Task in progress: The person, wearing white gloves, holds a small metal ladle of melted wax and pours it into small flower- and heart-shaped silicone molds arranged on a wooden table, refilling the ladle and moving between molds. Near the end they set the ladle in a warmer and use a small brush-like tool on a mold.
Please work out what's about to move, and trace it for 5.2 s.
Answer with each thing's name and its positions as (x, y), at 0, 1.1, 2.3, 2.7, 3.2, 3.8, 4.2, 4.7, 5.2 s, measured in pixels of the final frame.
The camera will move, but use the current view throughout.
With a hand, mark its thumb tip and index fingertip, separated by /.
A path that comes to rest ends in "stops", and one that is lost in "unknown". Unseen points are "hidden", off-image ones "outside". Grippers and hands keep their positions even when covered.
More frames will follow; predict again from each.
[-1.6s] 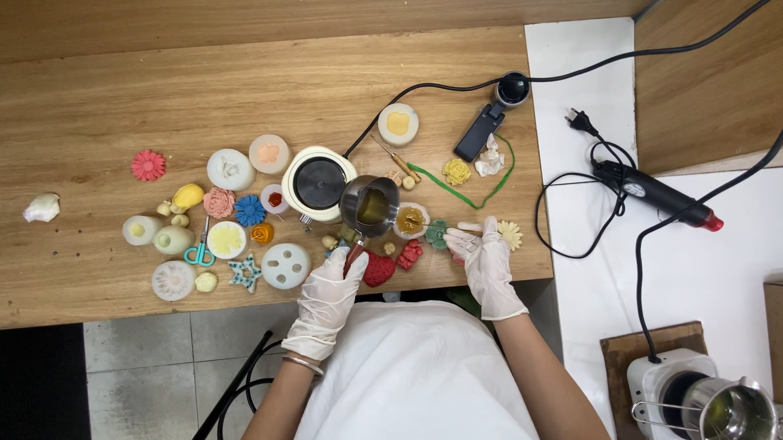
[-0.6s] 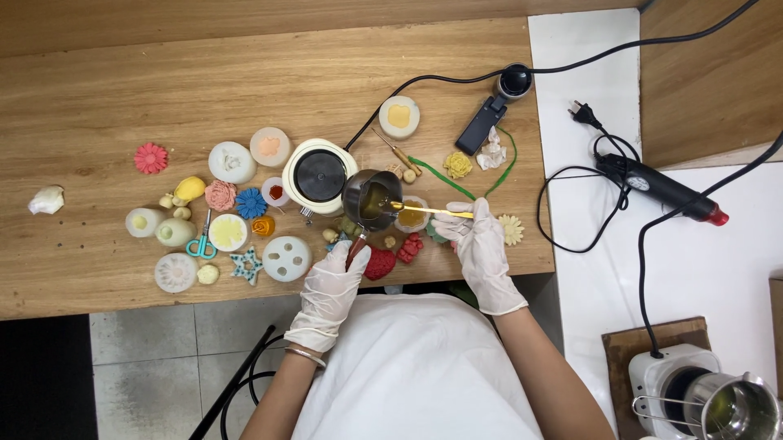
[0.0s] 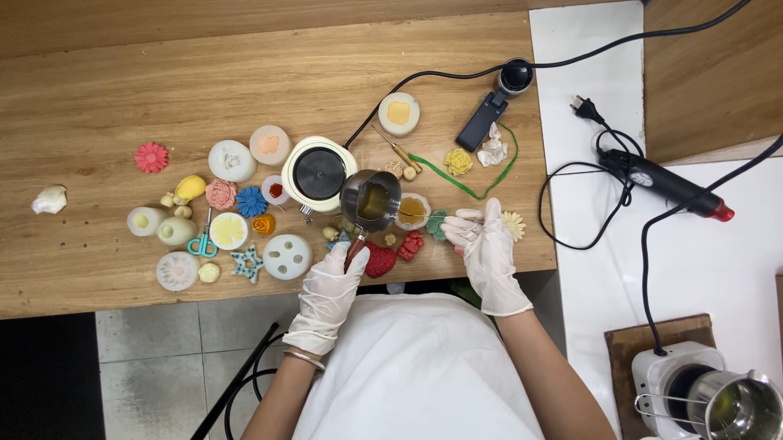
thin gold spoon: (436, 219) (439, 214) (437, 212) (440, 216) (413, 213) (438, 211) (440, 216) (414, 212) (438, 211)
right hand: (497, 202)/(462, 214) (495, 203)/(463, 212) (485, 203)/(461, 209) (499, 205)/(465, 215) (446, 204)/(425, 210) (485, 201)/(458, 208) (497, 204)/(465, 213) (448, 203)/(426, 210) (487, 201)/(458, 208)

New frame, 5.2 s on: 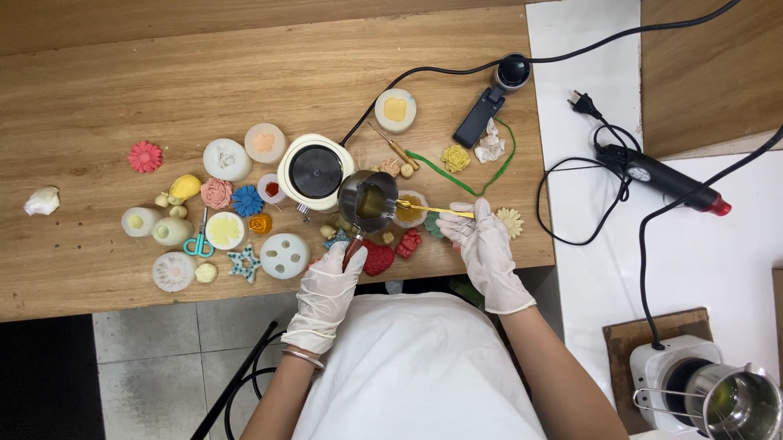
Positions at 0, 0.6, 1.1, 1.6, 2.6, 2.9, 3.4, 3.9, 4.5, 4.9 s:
thin gold spoon: (436, 210) (435, 214) (411, 211) (440, 212) (412, 209) (421, 210) (436, 216) (412, 210) (426, 210) (439, 216)
right hand: (485, 200)/(456, 207) (490, 199)/(453, 210) (451, 198)/(426, 205) (490, 202)/(463, 209) (440, 201)/(423, 207) (462, 203)/(440, 208) (486, 205)/(461, 215) (451, 201)/(428, 208) (472, 202)/(446, 208) (487, 204)/(460, 214)

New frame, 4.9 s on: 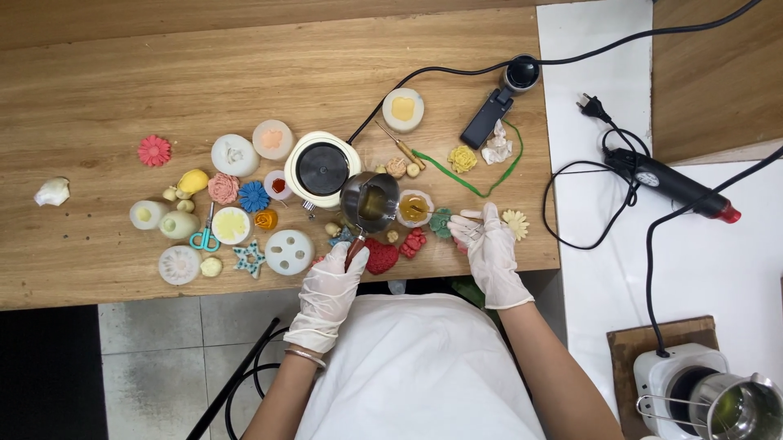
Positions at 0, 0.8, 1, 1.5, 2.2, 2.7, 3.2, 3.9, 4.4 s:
thin gold spoon: (444, 215) (414, 209) (424, 209) (443, 215) (421, 213) (431, 210) (447, 216) (422, 211) (449, 216)
right hand: (493, 204)/(466, 214) (452, 197)/(430, 205) (470, 200)/(443, 206) (498, 203)/(466, 213) (458, 202)/(434, 208) (480, 200)/(453, 207) (500, 202)/(470, 213) (454, 203)/(435, 207) (497, 209)/(471, 215)

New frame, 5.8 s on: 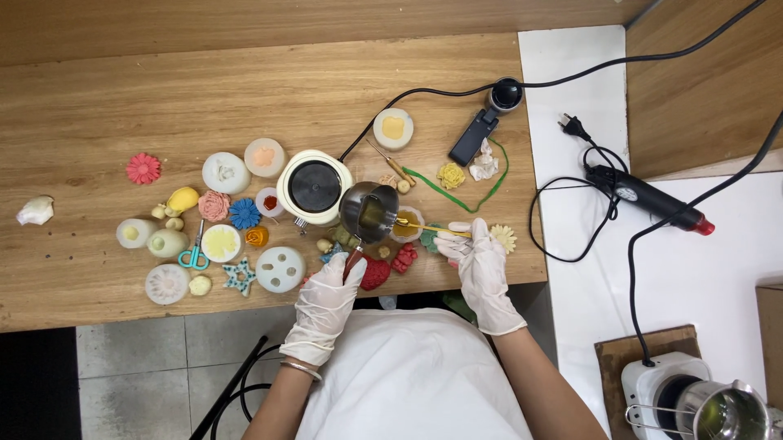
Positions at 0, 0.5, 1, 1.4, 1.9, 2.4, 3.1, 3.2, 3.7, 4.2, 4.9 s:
thin gold spoon: (433, 229) (430, 231) (412, 223) (428, 226) (435, 233) (413, 222) (439, 233) (438, 233) (409, 220) (411, 224) (439, 232)
right hand: (482, 221)/(456, 226) (482, 220)/(449, 229) (448, 214)/(426, 220) (476, 219)/(450, 224) (487, 222)/(457, 232) (450, 214)/(426, 220) (484, 221)/(460, 229) (486, 223)/(458, 232) (453, 210)/(425, 216) (459, 212)/(428, 220) (493, 224)/(461, 231)

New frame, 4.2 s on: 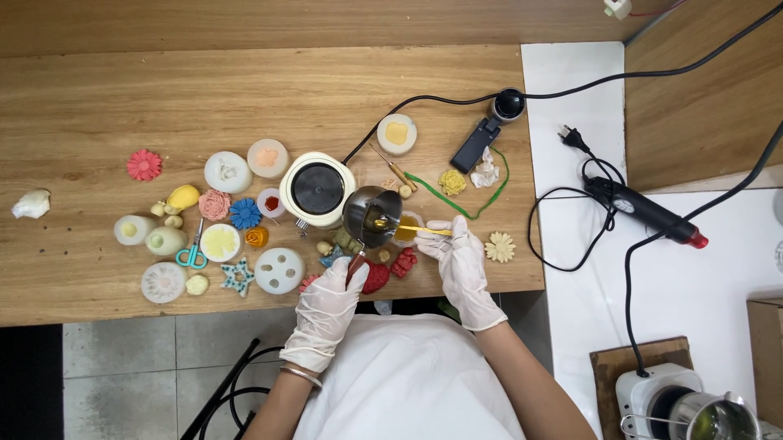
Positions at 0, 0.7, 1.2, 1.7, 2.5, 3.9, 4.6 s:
thin gold spoon: (416, 229) (442, 238) (418, 225) (434, 232) (417, 226) (433, 235) (416, 229)
right hand: (464, 218)/(432, 225) (496, 231)/(464, 237) (453, 220)/(432, 223) (482, 223)/(453, 229) (464, 220)/(437, 226) (493, 223)/(460, 235) (457, 218)/(434, 225)

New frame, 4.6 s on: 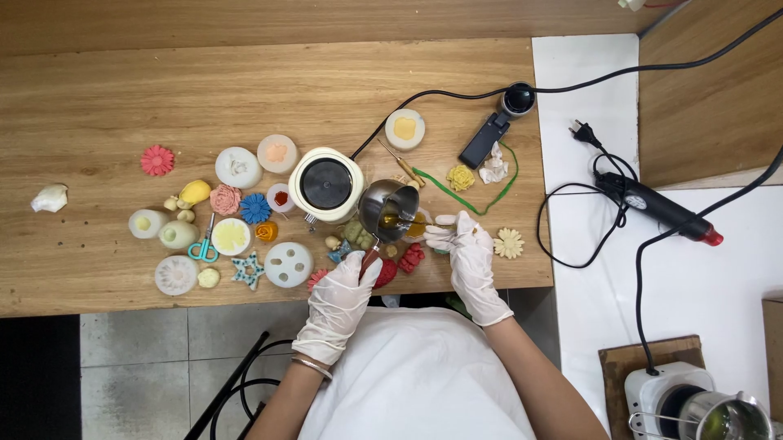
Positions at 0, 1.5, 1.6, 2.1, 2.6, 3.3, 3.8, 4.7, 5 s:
thin gold spoon: (423, 225) (421, 214) (422, 220) (423, 215) (421, 219) (425, 213) (427, 219) (430, 224) (447, 225)
right hand: (465, 214)/(442, 221) (446, 220)/(432, 215) (447, 222)/(431, 219) (455, 220)/(438, 216) (433, 235)/(426, 223) (430, 235)/(431, 218) (428, 248)/(425, 226) (437, 256)/(434, 238) (457, 261)/(458, 245)

